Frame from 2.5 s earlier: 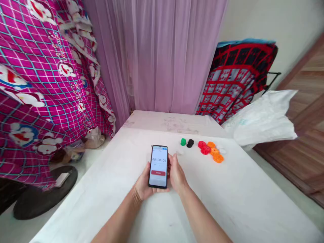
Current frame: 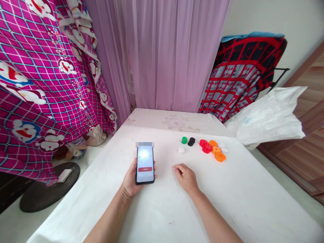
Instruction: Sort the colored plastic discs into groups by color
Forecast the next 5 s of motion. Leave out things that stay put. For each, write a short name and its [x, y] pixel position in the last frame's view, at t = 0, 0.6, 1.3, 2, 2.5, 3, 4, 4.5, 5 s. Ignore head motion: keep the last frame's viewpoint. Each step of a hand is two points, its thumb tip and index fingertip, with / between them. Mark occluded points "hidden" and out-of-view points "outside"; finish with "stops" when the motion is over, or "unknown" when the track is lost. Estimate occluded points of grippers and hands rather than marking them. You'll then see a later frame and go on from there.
smartphone: [145, 164] [108, 165] [106, 166] [110, 165] stops
pile of colored plastic discs: [207, 147] [207, 147] [207, 147] [207, 147] [197, 146] [187, 151] [175, 153] [172, 158] [173, 159]
left hand: [137, 159]/[149, 157] [103, 161]/[112, 157] [114, 167]/[107, 160] [143, 167]/[142, 157] [182, 148]/[176, 138] [173, 153]/[169, 142] [168, 160]/[162, 145] [164, 178]/[165, 155] [175, 154]/[172, 142]
right hand: [176, 168]/[172, 170] [176, 169]/[173, 170] [177, 169]/[172, 170] [204, 150]/[207, 145] [203, 138]/[200, 138] [173, 146]/[173, 140] [174, 148]/[173, 140] [172, 178]/[168, 161] [192, 146]/[194, 141]

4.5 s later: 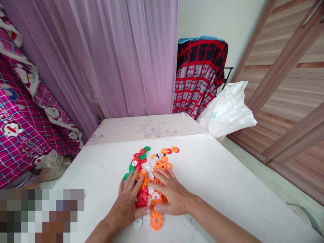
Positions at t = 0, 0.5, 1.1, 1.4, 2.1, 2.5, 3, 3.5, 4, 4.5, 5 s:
pile of colored plastic discs: [150, 182] [153, 180] [149, 180] [143, 186] [145, 181] [144, 165] [144, 168] stops
left hand: [147, 208]/[143, 175] [155, 172]/[151, 156] [138, 172]/[138, 162] [144, 224]/[142, 187] [144, 220]/[130, 188] [143, 169]/[135, 159] [168, 213]/[156, 181] [134, 176]/[129, 167] [125, 178]/[124, 170] [120, 173]/[121, 166] [115, 174]/[116, 168]
right hand: [155, 209]/[147, 184] [173, 155]/[174, 148] [146, 172]/[143, 163] [153, 201]/[147, 181] [162, 213]/[156, 190] [161, 162]/[159, 155] [164, 178]/[163, 171] [148, 173]/[149, 163] [170, 177]/[164, 175] [153, 183]/[150, 174] [169, 180]/[169, 169]

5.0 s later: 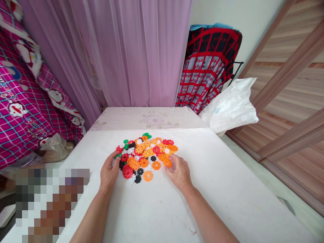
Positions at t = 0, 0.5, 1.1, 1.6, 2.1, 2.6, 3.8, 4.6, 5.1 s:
pile of colored plastic discs: [144, 155] [144, 155] [144, 155] [144, 155] [144, 155] [144, 155] [139, 161] stops
orange plastic disc: hidden hidden hidden hidden hidden hidden hidden [163, 162] [176, 165]
white plastic disc: hidden hidden hidden hidden [168, 151] [190, 160] hidden hidden hidden
right hand: [168, 167]/[169, 157] [170, 164]/[169, 161] [163, 160]/[158, 157] [168, 154]/[168, 150] [168, 153]/[167, 149] [191, 161]/[190, 158] [154, 165]/[152, 159] [163, 164]/[163, 161] [179, 170]/[180, 161]

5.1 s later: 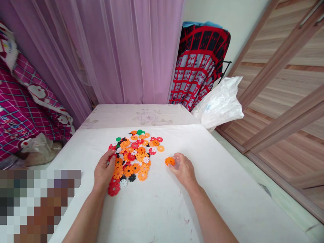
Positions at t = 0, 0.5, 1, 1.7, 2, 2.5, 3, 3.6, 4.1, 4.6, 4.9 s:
orange plastic disc: [161, 148] [161, 148] [161, 148] [168, 154] [168, 161] [165, 159] [165, 156] stops
white plastic disc: hidden hidden hidden hidden hidden hidden [178, 154] [163, 167] stops
white plastic disc: hidden hidden hidden hidden hidden hidden hidden hidden [147, 161] [149, 160] [170, 162]
left hand: [113, 156]/[114, 152] [113, 156]/[115, 152] [114, 156]/[115, 152] [114, 156]/[115, 152] [113, 157]/[115, 152] [114, 157]/[115, 152] [114, 157]/[115, 152] [113, 156]/[115, 152] [109, 157]/[112, 152] [122, 156]/[123, 150] [135, 155]/[136, 149]
right hand: [173, 165]/[174, 156] [170, 166]/[170, 157] [167, 160]/[167, 152] [168, 156]/[168, 152] [171, 165]/[168, 160] [166, 162]/[162, 158] [176, 154]/[173, 151] [165, 170]/[162, 167] [145, 162]/[147, 161] [147, 162]/[148, 156] [169, 164]/[168, 159]

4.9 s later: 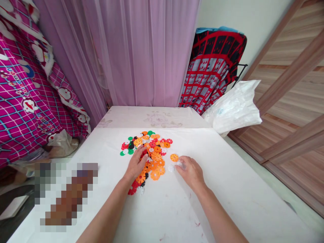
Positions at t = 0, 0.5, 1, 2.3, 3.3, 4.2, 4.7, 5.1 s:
orange plastic disc: hidden hidden hidden [166, 163] [180, 153] stops
white plastic disc: hidden hidden hidden hidden hidden hidden [168, 151] [186, 158]
left hand: [146, 155]/[147, 148] [133, 143]/[134, 138] [152, 143]/[151, 139] [152, 186]/[147, 162] [140, 161]/[138, 152] stops
right hand: [178, 166]/[178, 161] [171, 171]/[167, 167] [186, 168]/[183, 168] [163, 166]/[163, 162] [182, 157]/[181, 152] [177, 154]/[174, 148] [168, 153]/[168, 151] [187, 162]/[187, 159]

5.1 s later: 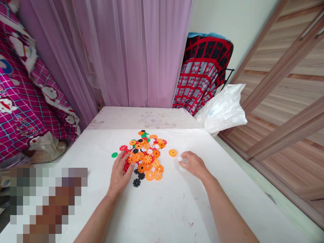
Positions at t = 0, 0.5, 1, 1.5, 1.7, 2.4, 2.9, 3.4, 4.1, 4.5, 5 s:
orange plastic disc: hidden hidden hidden hidden hidden [157, 152] [157, 152] [173, 152] stops
white plastic disc: [180, 159] [183, 167] [177, 163] hidden hidden hidden hidden [176, 164] stops
right hand: [181, 162]/[181, 159] [185, 171]/[183, 165] [178, 167]/[175, 163] [170, 158]/[167, 156] [159, 157]/[156, 152] [157, 156]/[155, 150] [156, 155]/[156, 151] [176, 153]/[175, 146] [170, 155]/[173, 149] [171, 154]/[172, 149] [146, 164]/[146, 158]

